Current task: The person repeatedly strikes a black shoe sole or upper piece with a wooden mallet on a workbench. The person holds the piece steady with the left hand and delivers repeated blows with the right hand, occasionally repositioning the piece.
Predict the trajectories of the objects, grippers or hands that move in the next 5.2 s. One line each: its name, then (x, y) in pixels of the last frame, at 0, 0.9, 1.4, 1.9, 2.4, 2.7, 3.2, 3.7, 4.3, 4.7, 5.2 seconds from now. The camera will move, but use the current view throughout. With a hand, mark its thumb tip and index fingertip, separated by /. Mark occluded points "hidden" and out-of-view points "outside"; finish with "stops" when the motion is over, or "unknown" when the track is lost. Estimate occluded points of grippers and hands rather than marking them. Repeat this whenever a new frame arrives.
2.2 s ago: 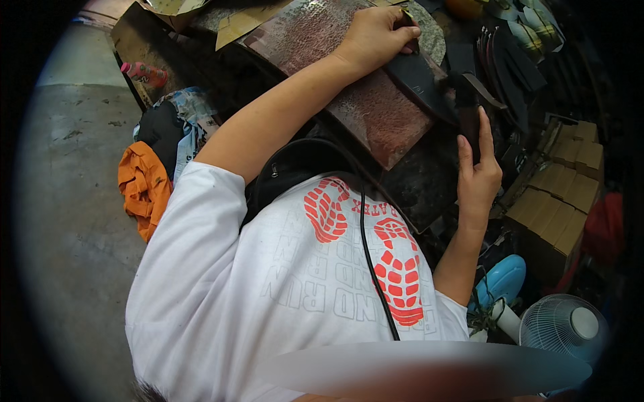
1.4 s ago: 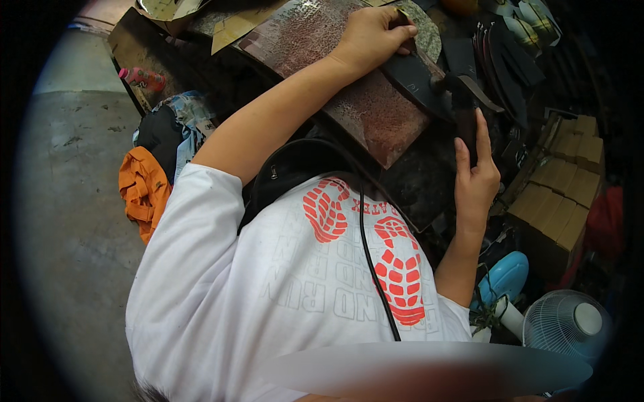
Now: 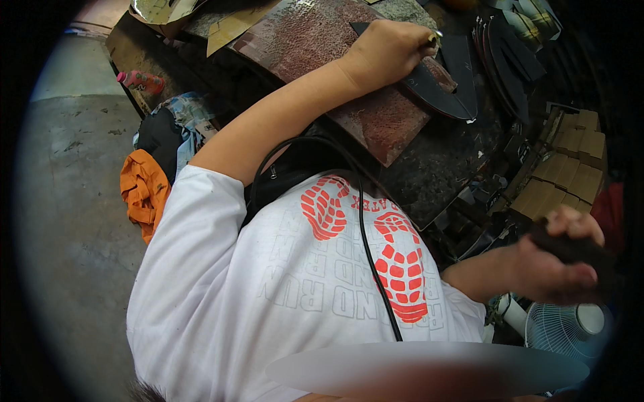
dark-handled cobbler's hammer: (589, 256) (467, 106) (461, 100) (451, 97) (454, 94) (602, 208) (458, 88) (593, 203) (465, 90) (480, 81) (465, 94)
black U-shaped shoe upper piece: (433, 92) (411, 62) (395, 52) (398, 55) (400, 57) (412, 60) (406, 59) (420, 66) (412, 63) (433, 72) (408, 58)
slim metal hand tool with yellow end: (435, 39) (378, 12) (359, 2) (382, 2) (388, 3) (388, 4) (390, 2) (416, 15) (396, 8) (430, 32) (393, 7)
left hand: (429, 51)/(426, 40) (390, 21)/(388, 28) (371, 9)/(367, 14) (395, 9)/(392, 4) (399, 13)/(395, 12) (400, 11)/(397, 10) (397, 10)/(392, 13) (418, 26)/(415, 18) (408, 19)/(400, 19) (426, 39)/(418, 32) (399, 11)/(396, 17)
right hand: (575, 229)/(581, 186) (460, 136)/(479, 109) (456, 131)/(476, 101) (446, 127)/(466, 94) (452, 125)/(471, 90) (605, 221)/(605, 181) (458, 121)/(477, 88) (598, 200)/(584, 144) (467, 122)/(488, 92) (478, 113)/(495, 88) (460, 129)/(480, 98)

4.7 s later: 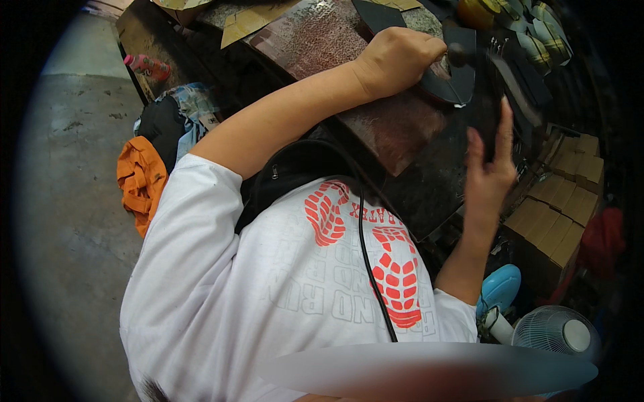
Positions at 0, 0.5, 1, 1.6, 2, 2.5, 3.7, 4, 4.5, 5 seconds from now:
dark-handled cobbler's hammer: (487, 103) (469, 113) (585, 224) (502, 117) (486, 112) (473, 117) (577, 188) (496, 116) (501, 121) (477, 119)
black U-shaped shoe upper piece: (441, 88) (417, 72) (438, 84) (432, 81) (437, 82) (427, 78) (436, 81) (446, 82) (437, 81) (434, 81)
slim metal hand tool with yellow end: (443, 49) (408, 20) (443, 40) (422, 27) (437, 37) (419, 28) (435, 35) (451, 56) (433, 36) (435, 37)
left hand: (437, 55)/(430, 48) (413, 24)/(410, 30) (438, 49)/(432, 40) (426, 38)/(417, 36) (433, 47)/(430, 41) (426, 36)/(416, 40) (442, 51)/(436, 43) (446, 64)/(445, 54) (440, 51)/(438, 45) (441, 47)/(434, 43)
right hand: (482, 134)/(501, 110) (461, 147)/(484, 118) (558, 205)/(568, 171) (494, 146)/(516, 124) (476, 148)/(497, 123) (466, 151)/(489, 125) (563, 198)/(562, 165) (480, 142)/(510, 117) (490, 153)/(511, 131) (468, 153)/(490, 126)

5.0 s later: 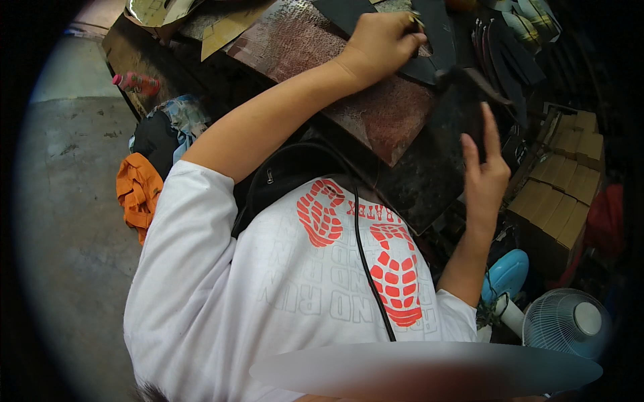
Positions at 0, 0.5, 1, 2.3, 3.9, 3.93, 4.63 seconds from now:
dark-handled cobbler's hammer: (470, 106) (537, 121) (467, 106) (488, 97) (449, 104) (449, 104) (515, 103)
black U-shaped shoe upper piece: (422, 69) (425, 69) (421, 68) (437, 68) (414, 60) (414, 60) (423, 56)
slim metal hand tool with yellow end: (418, 24) (421, 28) (419, 24) (440, 42) outside (405, 2) (416, 26)
left hand: (425, 34)/(418, 30) (429, 41)/(422, 37) (426, 33)/(423, 30) (441, 52)/(438, 43) outside (396, 8)/(394, 3) (417, 40)/(413, 27)
right hand: (463, 141)/(484, 111) (531, 172)/(546, 139) (461, 140)/(482, 108) (474, 133)/(496, 104) (442, 136)/(465, 104) (442, 135)/(465, 103) (510, 140)/(527, 113)

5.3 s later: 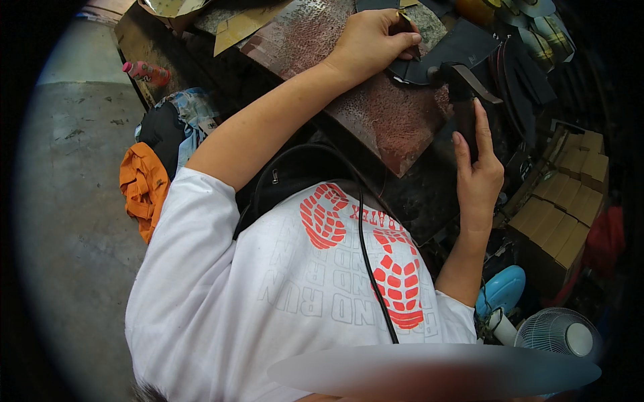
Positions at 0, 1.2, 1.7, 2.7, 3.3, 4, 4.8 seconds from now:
dark-handled cobbler's hammer: (463, 103) (468, 102) (484, 112) (463, 112) (588, 214) (472, 114) (476, 121)
black U-shaped shoe upper piece: (425, 70) (424, 66) (420, 76) (413, 69) (442, 87) (421, 77) (425, 79)
slim metal hand tool with yellow end: (408, 26) (366, 24) (409, 8) (387, 16) (431, 37) (402, 19) (404, 20)
left hand: (415, 36)/(413, 36) (378, 21)/(379, 16) (414, 27)/(412, 30) (405, 30)/(403, 26) (423, 44)/(429, 34) (410, 33)/(410, 36) (413, 35)/(412, 34)
right hand: (457, 137)/(480, 103) (461, 132)/(484, 102) (470, 143)/(494, 113) (457, 145)/(480, 115) (556, 175)/(577, 145) (466, 150)/(490, 119) (472, 158)/(496, 127)

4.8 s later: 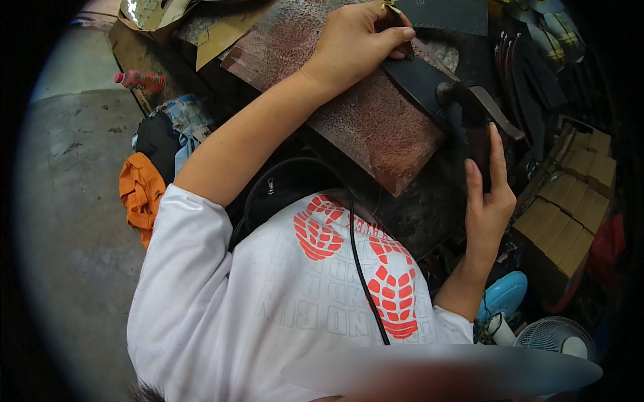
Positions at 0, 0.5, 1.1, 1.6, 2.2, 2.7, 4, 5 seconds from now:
dark-handled cobbler's hammer: (476, 126) (583, 269) (476, 125) (493, 122) (579, 265) (473, 124) (578, 249) (471, 124)
black U-shaped shoe upper piece: (420, 81) (445, 100) (419, 84) (442, 98) (443, 98) (420, 85) (438, 94) (420, 79)
slim metal hand tool with yellow end: (396, 17) (433, 40) (406, 21) (427, 34) (431, 38) (415, 24) (423, 26) (403, 7)
left hand: (407, 33)/(405, 32) (427, 54)/(429, 43) (414, 36)/(410, 40) (428, 53)/(428, 45) (431, 50)/(426, 44) (419, 36)/(416, 39) (426, 42)/(421, 42) (410, 26)/(406, 26)
right hand: (471, 164)/(497, 133) (582, 263)/(581, 192) (467, 163)/(495, 130) (479, 158)/(504, 128) (575, 261)/(589, 201) (466, 161)/(493, 130) (574, 254)/(587, 211) (460, 159)/(487, 128)

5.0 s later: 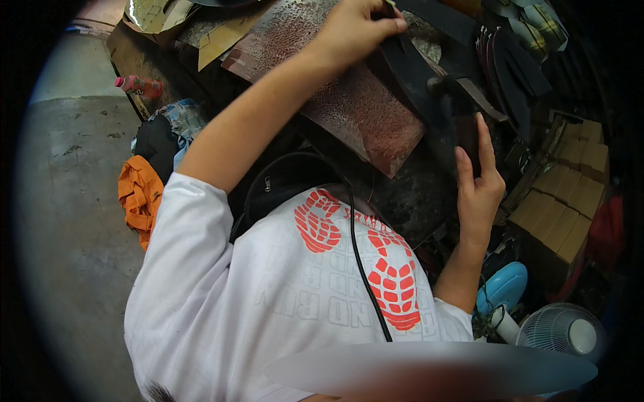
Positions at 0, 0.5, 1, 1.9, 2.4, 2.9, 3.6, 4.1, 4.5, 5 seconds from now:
dark-handled cobbler's hammer: (464, 116) (457, 113) (458, 112) (462, 107) (485, 105) (484, 104) (582, 260) (466, 112) (580, 249) (579, 255)
black U-shaped shoe upper piece: (413, 75) (397, 78) (397, 80) (400, 79) (406, 79) (416, 85) (414, 85) (407, 83) (416, 86) (418, 88)
slim metal hand tool with yellow end: (393, 10) (395, 15) (394, 17) (385, 10) (394, 19) (415, 30) (418, 32) (403, 21) (417, 30) (423, 38)
left hand: (401, 27)/(397, 27) (400, 31)/(398, 32) (402, 33)/(399, 34) (395, 20)/(396, 24) (403, 32)/(401, 34) (415, 43)/(413, 37) (417, 44)/(414, 40) (409, 31)/(406, 36) (423, 44)/(418, 38) (428, 50)/(423, 43)
right hand: (455, 150)/(479, 118) (450, 149)/(473, 115) (452, 150)/(473, 116) (455, 141)/(479, 108) (490, 150)/(513, 119) (469, 139)/(495, 107) (597, 264)/(611, 186) (460, 146)/(484, 115) (582, 265)/(588, 218) (571, 241)/(571, 196)

